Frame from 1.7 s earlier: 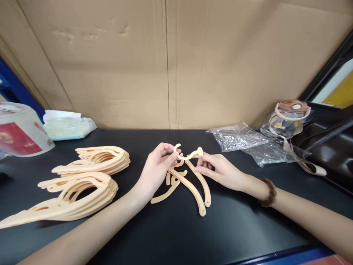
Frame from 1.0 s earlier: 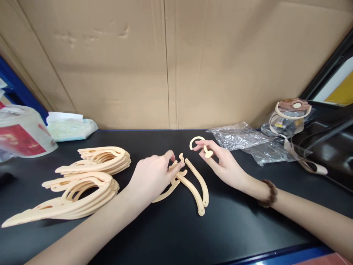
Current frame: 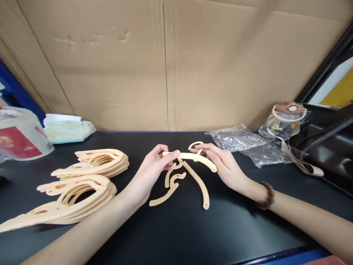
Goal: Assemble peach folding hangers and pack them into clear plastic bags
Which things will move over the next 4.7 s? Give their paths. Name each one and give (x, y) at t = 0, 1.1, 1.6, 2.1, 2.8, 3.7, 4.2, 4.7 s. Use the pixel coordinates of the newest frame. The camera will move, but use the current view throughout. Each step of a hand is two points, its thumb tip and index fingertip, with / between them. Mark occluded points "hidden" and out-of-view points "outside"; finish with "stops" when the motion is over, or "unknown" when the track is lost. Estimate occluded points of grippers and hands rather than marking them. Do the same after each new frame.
peach hanger hook: (197, 144) (193, 156) (195, 154) (195, 160) (196, 153) (198, 159) (185, 132) (182, 131)
long peach hanger arm: (192, 157) (171, 171) (177, 156) (164, 170) (164, 176) (162, 175) (134, 177) (136, 179)
long peach hanger arm: (200, 182) (200, 182) (200, 182) (200, 182) (200, 182) (200, 182) (199, 181) (196, 157)
left hand: (181, 150)/(168, 156) (196, 171)/(189, 169) (170, 151)/(165, 129) (189, 172)/(189, 176) (198, 187)/(184, 189) (202, 192)/(177, 193) (178, 156)/(179, 159) (178, 154)/(181, 157)
right hand: (205, 152)/(194, 150) (195, 172)/(192, 174) (198, 161)/(199, 170) (196, 170)/(199, 177) (196, 171)/(196, 162) (191, 181)/(196, 176) (192, 181)/(198, 170) (203, 158)/(209, 169)

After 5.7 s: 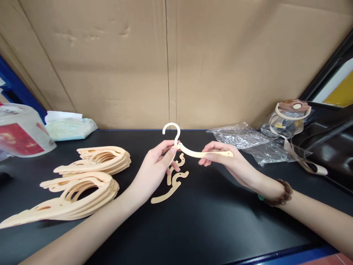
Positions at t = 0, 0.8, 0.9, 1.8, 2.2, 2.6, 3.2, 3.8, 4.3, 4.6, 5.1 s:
peach hanger hook: (176, 127) (182, 126) (182, 126) (183, 126) (178, 121) (180, 119) (194, 118) (225, 119) (231, 117) (229, 118) (232, 116)
long peach hanger arm: hidden (168, 164) (168, 164) (169, 161) (172, 159) (173, 157) (180, 146) (202, 153) (206, 151) stops
long peach hanger arm: (204, 155) (204, 151) (204, 152) (205, 153) (204, 148) (204, 150) (216, 137) (247, 151) (248, 151) (248, 150) (245, 152)
notched peach hanger end piece: (173, 168) (173, 168) (173, 168) (173, 168) (173, 168) (173, 168) (173, 168) (176, 167) (178, 167) (180, 165) (171, 155)
left hand: (180, 146)/(182, 145) (179, 142)/(187, 144) (180, 143)/(188, 145) (184, 147)/(184, 152) (180, 145)/(183, 140) (181, 146)/(183, 140) (176, 151)/(178, 157) (186, 159)/(184, 160) (174, 164)/(178, 167) (182, 163)/(179, 169) (175, 156)/(172, 155)
right hand: (204, 155)/(203, 156) (209, 151)/(207, 149) (209, 152)/(206, 149) (210, 148)/(209, 149) (210, 144)/(206, 145) (210, 146)/(204, 146) (224, 129)/(219, 133) (207, 145)/(199, 151) (205, 148)/(203, 149) stops

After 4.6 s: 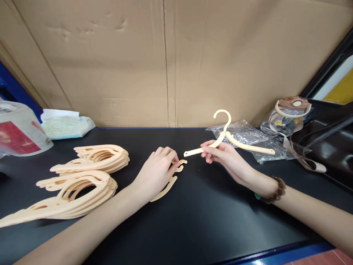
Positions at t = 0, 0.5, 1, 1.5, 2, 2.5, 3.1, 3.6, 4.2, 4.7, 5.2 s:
peach hanger hook: (228, 116) (232, 113) (231, 113) (223, 115) (215, 121) (212, 129) (204, 128) (186, 127) (185, 139) (187, 142) (205, 149)
long peach hanger arm: (205, 149) (205, 149) (205, 149) (203, 152) (201, 156) (198, 159) (192, 147) (181, 145) (181, 157) (180, 161) (195, 171)
long peach hanger arm: (248, 148) (245, 149) (244, 148) (239, 147) (234, 149) (238, 146) (231, 136) (183, 126) (183, 138) (186, 141) (208, 147)
notched peach hanger end piece: (179, 163) (170, 153) (174, 154) (175, 164) (178, 164) (158, 167) (131, 171) (130, 175) (133, 166) (133, 166) (159, 147)
notched peach hanger end piece: (169, 186) (169, 186) (169, 186) (169, 186) (169, 186) (169, 186) (169, 186) (192, 191) (215, 184) (206, 160) (217, 146)
left hand: (180, 161)/(178, 166) (173, 154)/(171, 153) (176, 157)/(171, 164) (187, 164)/(173, 170) (191, 165)/(174, 170) (190, 168)/(173, 176) (179, 153)/(177, 152) (169, 152)/(172, 154) (167, 158)/(170, 163) (164, 162)/(171, 160) (179, 168)/(190, 172)
right hand: (204, 147)/(201, 147) (204, 147)/(201, 148) (204, 147)/(200, 148) (205, 148)/(202, 150) (203, 153)/(200, 154) (202, 156)/(199, 159) (195, 166)/(189, 160) (193, 181)/(186, 175) (196, 186)/(201, 182) (210, 159)/(206, 163) (202, 150)/(214, 154)

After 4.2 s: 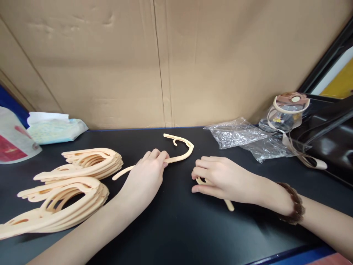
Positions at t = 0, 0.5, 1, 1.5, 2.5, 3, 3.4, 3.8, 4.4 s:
peach hanger hook: (181, 140) (184, 143) (202, 150) (206, 139) (210, 131) (213, 129) (212, 130) (192, 137) hidden
long peach hanger arm: (177, 159) (177, 163) (192, 173) (188, 168) (186, 161) (182, 160) (182, 161) (190, 171) (141, 174)
long peach hanger arm: (179, 138) (183, 142) (205, 148) (214, 141) (220, 136) (224, 135) (226, 135) (222, 139) (202, 161)
notched peach hanger end piece: (126, 171) (125, 171) (153, 149) (139, 154) (137, 148) (146, 148) (142, 152) (138, 158) (130, 167)
notched peach hanger end piece: (212, 188) (203, 162) (214, 146) (220, 137) (228, 136) (234, 137) (236, 139) (234, 139) (218, 154)
left hand: (163, 161)/(166, 166) (160, 165)/(167, 163) (175, 170)/(186, 174) (174, 166)/(180, 168) (172, 159)/(177, 161) (172, 148)/(138, 129) unknown
right hand: (194, 190)/(199, 185) (208, 160)/(204, 164) (199, 151)/(212, 155) (207, 137)/(214, 144) (214, 131)/(218, 136) (219, 129)/(222, 133) (219, 130)/(224, 135) (218, 131)/(222, 136) (198, 158)/(202, 154)

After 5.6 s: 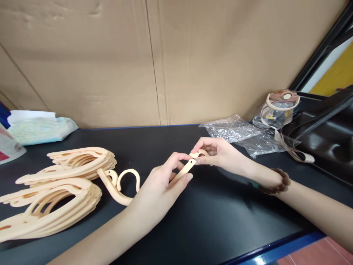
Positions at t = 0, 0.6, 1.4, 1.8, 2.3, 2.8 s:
peach hanger hook: (133, 172) (131, 173) (132, 170) (134, 165) (153, 165) (146, 159)
long peach hanger arm: (113, 192) (111, 193) (110, 194) (110, 192) (133, 186) (128, 182)
long peach hanger arm: (177, 177) (177, 178) (178, 182) (179, 183) (194, 173) (186, 170)
notched peach hanger end piece: (111, 174) (110, 176) (106, 176) (104, 176) (133, 176) (128, 174)
notched peach hanger end piece: (202, 152) (203, 162) (203, 170) (208, 173) (215, 142) (186, 153)
left hand: (191, 173)/(193, 162) (191, 174)/(188, 170) (191, 179)/(195, 168) (191, 181)/(195, 177) (190, 180)/(195, 179) (187, 175)/(188, 170)
right hand: (192, 161)/(194, 157) (196, 156)/(196, 164) (196, 172)/(205, 173) (197, 174)/(207, 177) (205, 141)/(213, 143) (198, 151)/(194, 143)

